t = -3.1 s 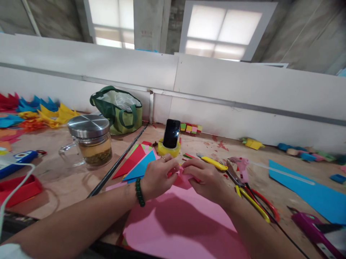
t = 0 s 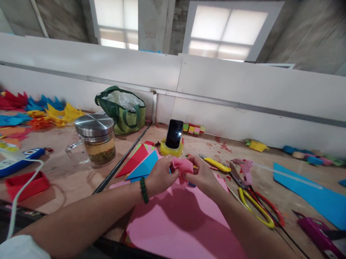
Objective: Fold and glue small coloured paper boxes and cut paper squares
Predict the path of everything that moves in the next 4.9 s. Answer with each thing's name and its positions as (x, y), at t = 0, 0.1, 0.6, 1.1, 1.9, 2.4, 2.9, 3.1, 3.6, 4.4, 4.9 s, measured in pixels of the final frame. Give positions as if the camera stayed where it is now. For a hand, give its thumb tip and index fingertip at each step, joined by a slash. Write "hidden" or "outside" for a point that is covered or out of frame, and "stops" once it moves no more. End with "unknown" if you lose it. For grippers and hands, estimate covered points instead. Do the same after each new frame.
small pink paper box: (183, 168) (185, 168) (183, 166) (180, 167) (177, 170) (177, 168) (179, 168) (179, 168) (178, 169) (179, 176) (181, 177)
left hand: (178, 169)/(181, 169) (179, 170)/(180, 170) (178, 167)/(179, 167) (176, 169)/(180, 172) (175, 170)/(174, 172) (180, 170)/(176, 176) unknown
right hand: (183, 174)/(183, 164) (184, 176)/(182, 166) (188, 167)/(187, 170) (189, 166)/(185, 165) (187, 172)/(182, 171) (189, 171)/(183, 172) (187, 167)/(184, 166) (183, 167)/(184, 167) (185, 167)/(183, 169) (188, 175)/(183, 178) (184, 175)/(184, 179)

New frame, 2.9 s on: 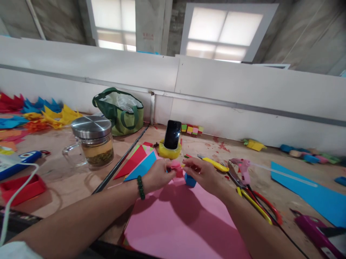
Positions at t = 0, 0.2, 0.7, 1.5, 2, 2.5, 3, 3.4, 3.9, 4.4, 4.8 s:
small pink paper box: (177, 169) (177, 169) (176, 170) (177, 177) (179, 178) (181, 173) (180, 177) (180, 171) (179, 176) (180, 178) (177, 176)
right hand: (185, 168)/(182, 167) (181, 168)/(182, 168) (183, 168)/(181, 169) (186, 175)/(181, 179) (182, 175)/(182, 180) (185, 175)/(183, 177) (184, 168)/(180, 168) (183, 168)/(182, 164) (182, 167)/(181, 171) stops

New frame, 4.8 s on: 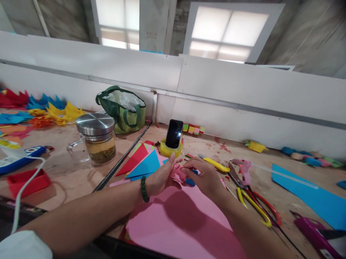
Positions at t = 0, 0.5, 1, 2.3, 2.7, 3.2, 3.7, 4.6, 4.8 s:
small pink paper box: (179, 174) (182, 178) (181, 177) (183, 179) (183, 179) (179, 174) (182, 179) stops
left hand: (176, 153)/(187, 159) (182, 160)/(191, 160) (180, 158)/(189, 160) (181, 161)/(193, 168) (182, 161)/(193, 172) (175, 154)/(187, 174) (184, 160)/(193, 178) (185, 163)/(186, 184) (187, 165)/(187, 184)
right hand: (184, 168)/(183, 171) (189, 172)/(184, 174) (187, 174)/(179, 170) (190, 175)/(185, 180) (191, 175)/(185, 180) (189, 165)/(190, 176) (193, 176)/(191, 184) (190, 180)/(192, 186) (193, 177)/(193, 184)

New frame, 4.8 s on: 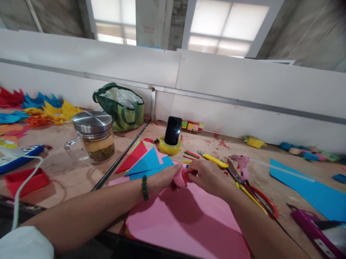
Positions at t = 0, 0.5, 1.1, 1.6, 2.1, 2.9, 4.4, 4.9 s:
small pink paper box: (181, 177) (180, 174) (177, 167) (178, 168) (178, 167) (180, 163) stops
left hand: (185, 161)/(186, 180) (184, 159)/(185, 175) (177, 154)/(181, 164) (181, 156)/(187, 161) (181, 157)/(187, 158) (179, 153)/(187, 161) (181, 155)/(184, 156) (180, 154)/(185, 153)
right hand: (192, 173)/(192, 180) (187, 168)/(190, 175) (178, 170)/(180, 172) (178, 171)/(183, 179) (178, 173)/(185, 180) (179, 170)/(185, 175) (180, 166)/(184, 173) (179, 168)/(183, 172)

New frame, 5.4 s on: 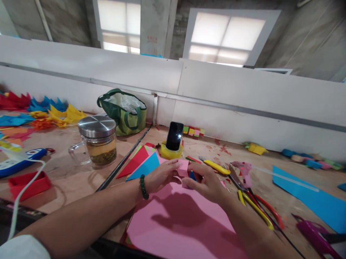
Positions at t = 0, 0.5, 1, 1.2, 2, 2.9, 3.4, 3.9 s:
small pink paper box: (183, 168) (183, 165) (176, 161) (174, 158) (183, 176) (181, 185) stops
small blue paper box: (192, 178) (192, 178) (192, 178) (192, 180) (199, 177) (194, 188) stops
left hand: (182, 162)/(188, 166) (187, 174)/(190, 161) (180, 171)/(181, 160) (182, 171)/(180, 159) (184, 182)/(186, 173) (172, 157)/(174, 151) (155, 138)/(155, 138) (166, 187)/(166, 165)
right hand: (182, 177)/(187, 180) (186, 172)/(188, 177) (202, 158)/(200, 159) (196, 178)/(196, 161) (199, 183)/(200, 162) (203, 190)/(202, 166) (227, 170)/(221, 162) unknown

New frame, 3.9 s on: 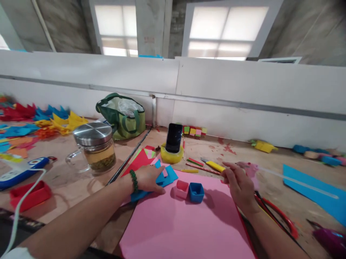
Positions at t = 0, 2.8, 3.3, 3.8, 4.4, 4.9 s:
light green paper strip: hidden hidden (136, 131) (173, 178) (193, 230) (192, 233)

